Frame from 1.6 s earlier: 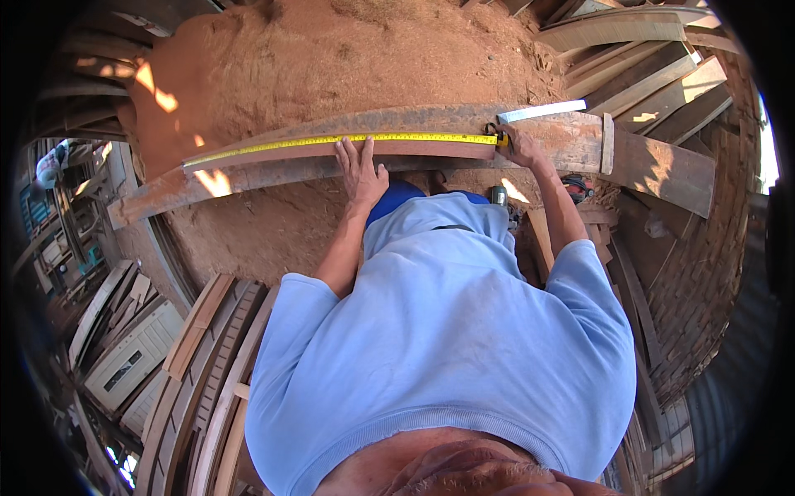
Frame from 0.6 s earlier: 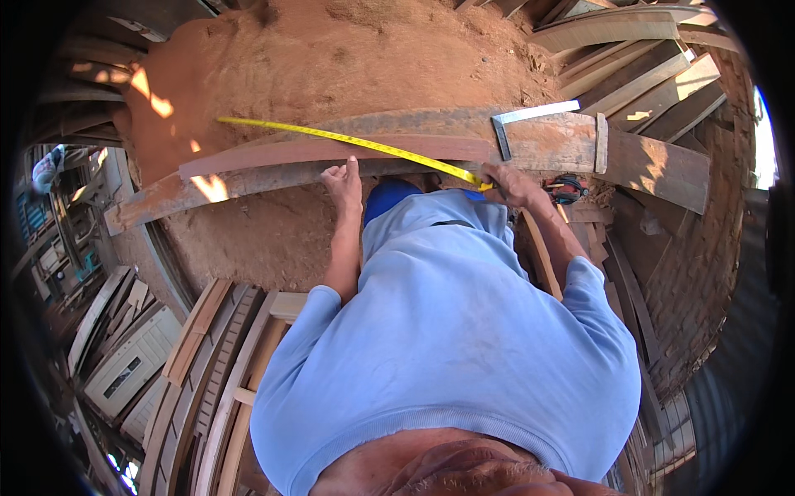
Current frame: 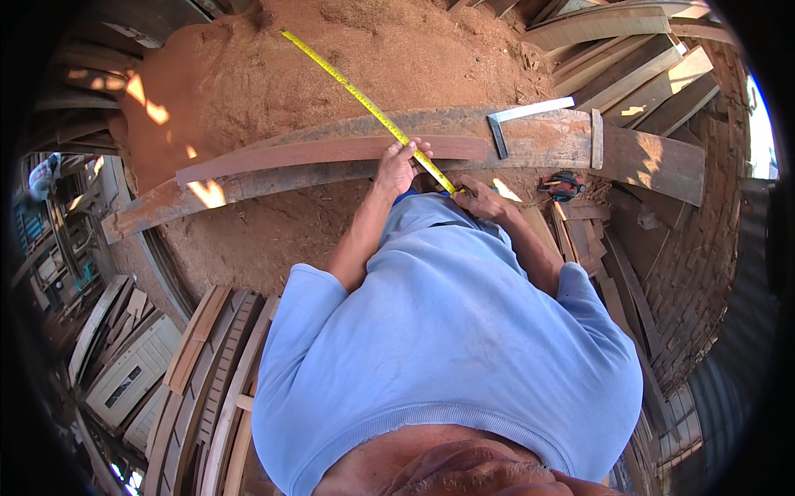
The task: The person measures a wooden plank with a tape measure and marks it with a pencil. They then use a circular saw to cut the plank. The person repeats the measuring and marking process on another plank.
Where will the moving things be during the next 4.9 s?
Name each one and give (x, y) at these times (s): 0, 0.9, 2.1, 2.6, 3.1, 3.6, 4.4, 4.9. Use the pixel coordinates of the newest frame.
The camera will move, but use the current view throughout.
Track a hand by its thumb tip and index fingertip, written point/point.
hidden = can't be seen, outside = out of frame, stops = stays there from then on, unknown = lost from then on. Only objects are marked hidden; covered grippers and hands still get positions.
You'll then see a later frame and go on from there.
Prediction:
yellow tape measure: (456, 193) (513, 147) stops
left hand: (412, 143)/(417, 142) (446, 138)/(449, 132) stops
right hand: (454, 198)/(454, 186) (523, 151)/(510, 143) stops

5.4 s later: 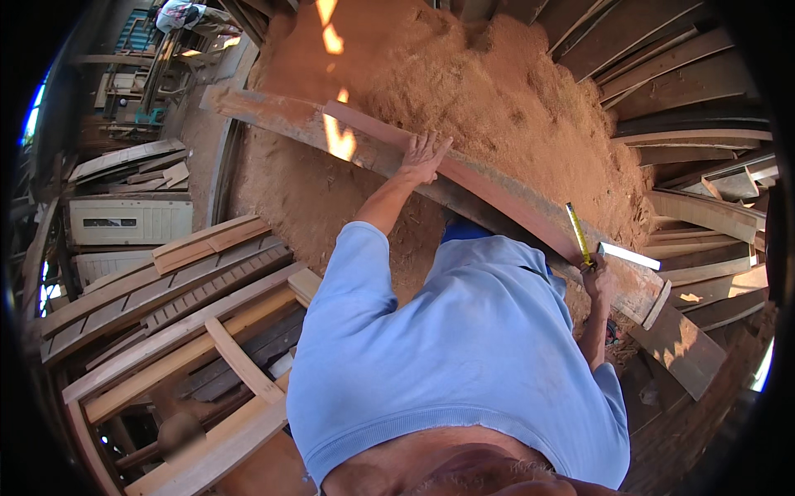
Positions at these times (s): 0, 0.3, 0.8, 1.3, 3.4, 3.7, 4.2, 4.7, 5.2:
yellow tape measure: (589, 259) (560, 240) (551, 254) (522, 283) (411, 156) (408, 152) (410, 166) (396, 160) (390, 156)
reddish wooden plank: (466, 176) (458, 170) (476, 166) (473, 162) (482, 195) stops
black pencil: hidden hidden hidden hidden (417, 168) (415, 166) (373, 164) (355, 145) (357, 151)
left hand: (435, 175)/(448, 138) (419, 165)/(435, 144) (436, 152)/(454, 132) (439, 152)/(456, 131) (353, 131)/(355, 128) stops
right hand: (583, 264)/(589, 257) (559, 241)/(565, 235) (549, 254)/(560, 252) (521, 282)/(527, 281) (420, 165)/(424, 151) (416, 165)/(420, 149) (375, 145)/(382, 134) (350, 137)/(354, 131) (352, 139)/(355, 137)

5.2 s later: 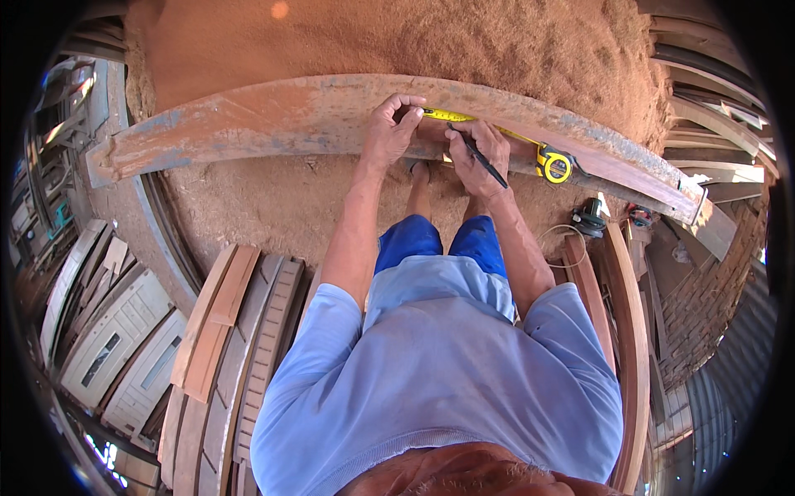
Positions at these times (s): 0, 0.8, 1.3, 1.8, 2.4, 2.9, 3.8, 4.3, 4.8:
yellow tape measure: (555, 166) (555, 167) (555, 166) (555, 167) (430, 174) (341, 132) (329, 128) stops
black pencil: (481, 159) (478, 156) (480, 155) (508, 176) (436, 195) (561, 223) (690, 267) (686, 182) (678, 172)
left hand: (420, 112)/(421, 105) (420, 111)/(421, 105) (419, 112)/(420, 104) (419, 111)/(421, 104) (406, 160)/(406, 141) (347, 128)/(328, 114) (533, 157)/(547, 118) (499, 156)/(511, 125) (499, 161)/(508, 128)
right hand: (454, 136)/(459, 131) (453, 134)/(457, 128) (453, 133)/(456, 128) (483, 134)/(491, 116) (428, 184)/(431, 138) (509, 174)/(503, 144) (687, 251)/(681, 242) (683, 184)/(682, 191) (672, 170)/(673, 178)

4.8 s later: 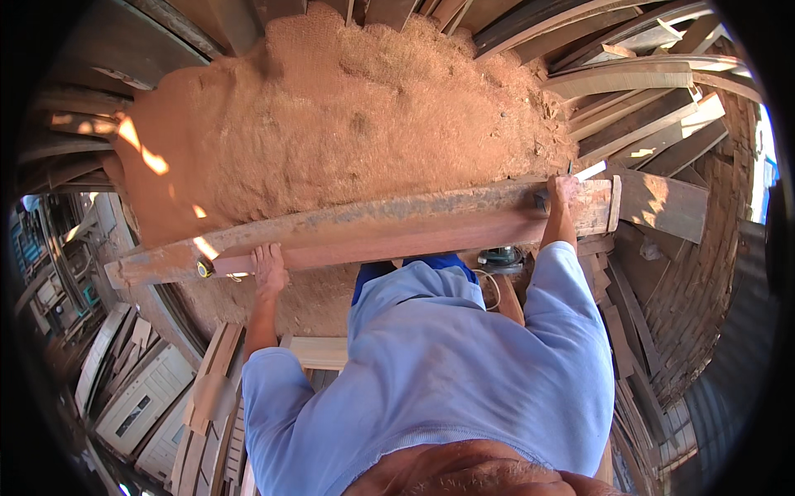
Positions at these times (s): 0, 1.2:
metal try square: (578, 177) (383, 114)
black pencil: (569, 171) (373, 91)
left hand: (282, 270)/(277, 247) (304, 248)/(270, 218)
right hand: (556, 174)/(565, 182) (366, 112)/(378, 119)

